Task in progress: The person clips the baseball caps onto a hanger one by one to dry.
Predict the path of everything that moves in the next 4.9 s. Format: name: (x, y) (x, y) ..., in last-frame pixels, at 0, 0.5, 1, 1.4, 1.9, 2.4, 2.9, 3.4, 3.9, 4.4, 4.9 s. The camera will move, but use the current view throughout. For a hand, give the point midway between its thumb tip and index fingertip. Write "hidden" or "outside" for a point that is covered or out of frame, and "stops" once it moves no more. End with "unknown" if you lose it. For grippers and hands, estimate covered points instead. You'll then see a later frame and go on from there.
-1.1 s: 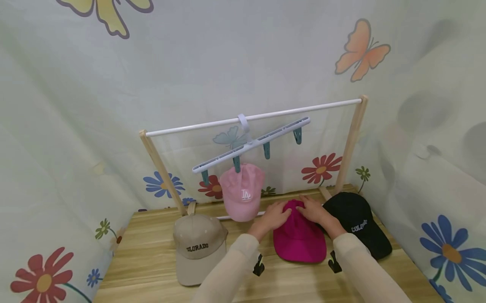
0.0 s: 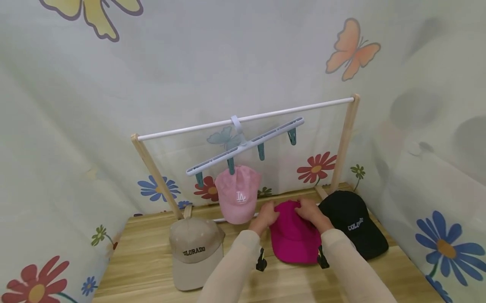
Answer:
magenta baseball cap: (295, 231) (295, 234) (295, 233) (294, 233) (289, 235) (287, 235) (287, 236) (288, 234) (286, 228) (284, 225) (282, 224)
left hand: (280, 205) (281, 208) (281, 206) (282, 203) (276, 204) (274, 203) (274, 204) (275, 203) (275, 200) (275, 198) (273, 195)
right hand: (298, 203) (298, 202) (298, 200) (297, 197) (291, 202) (287, 201) (288, 202) (289, 200) (289, 199) (289, 197) (288, 195)

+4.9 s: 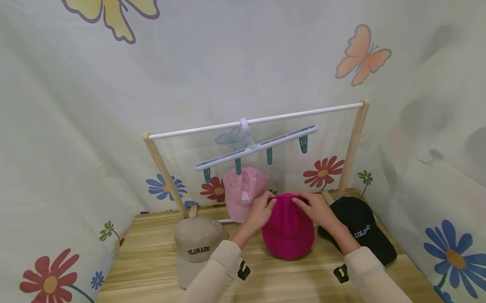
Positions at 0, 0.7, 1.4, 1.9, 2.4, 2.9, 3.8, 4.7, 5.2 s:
magenta baseball cap: (288, 226) (288, 223) (286, 221) (285, 220) (284, 219) (283, 217) (286, 211) (284, 206) (282, 204)
left hand: (279, 198) (278, 196) (277, 195) (277, 192) (278, 188) (278, 186) (279, 181) (277, 177) (275, 175)
right hand: (294, 198) (295, 196) (296, 193) (296, 191) (292, 190) (291, 187) (292, 181) (289, 177) (287, 174)

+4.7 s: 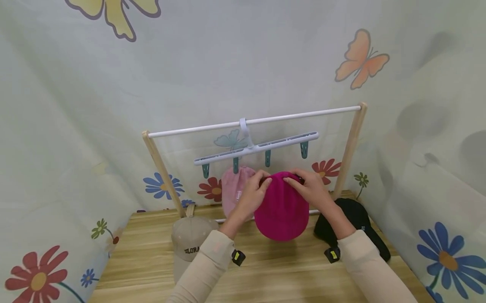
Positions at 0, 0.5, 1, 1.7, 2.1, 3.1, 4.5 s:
left hand: (275, 178) (273, 176) (271, 174) (268, 163) (267, 151) (273, 149) (274, 156)

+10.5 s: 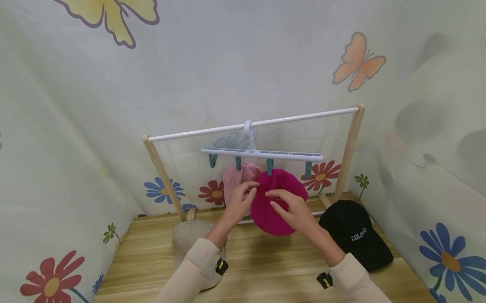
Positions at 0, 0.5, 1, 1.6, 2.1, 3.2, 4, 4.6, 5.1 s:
left hand: (262, 185) (260, 194) (257, 205) (252, 214) (247, 214) (233, 215) (228, 218) (225, 218) (222, 218)
right hand: (271, 198) (267, 206) (263, 215) (259, 221) (255, 224) (250, 225) (246, 224) (240, 223) (237, 223)

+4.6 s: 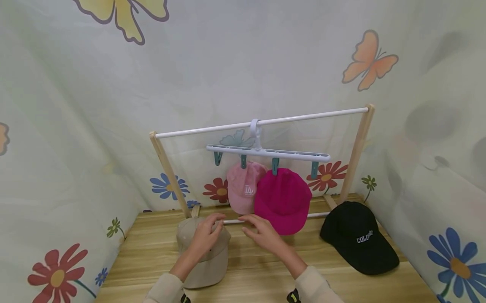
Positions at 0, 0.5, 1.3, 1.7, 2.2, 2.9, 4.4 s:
left hand: (229, 216) (226, 216) (219, 216) (217, 215) (215, 216) (211, 215) (199, 217)
right hand: (244, 222) (241, 221) (236, 221) (232, 222) (228, 222) (226, 221) (221, 222)

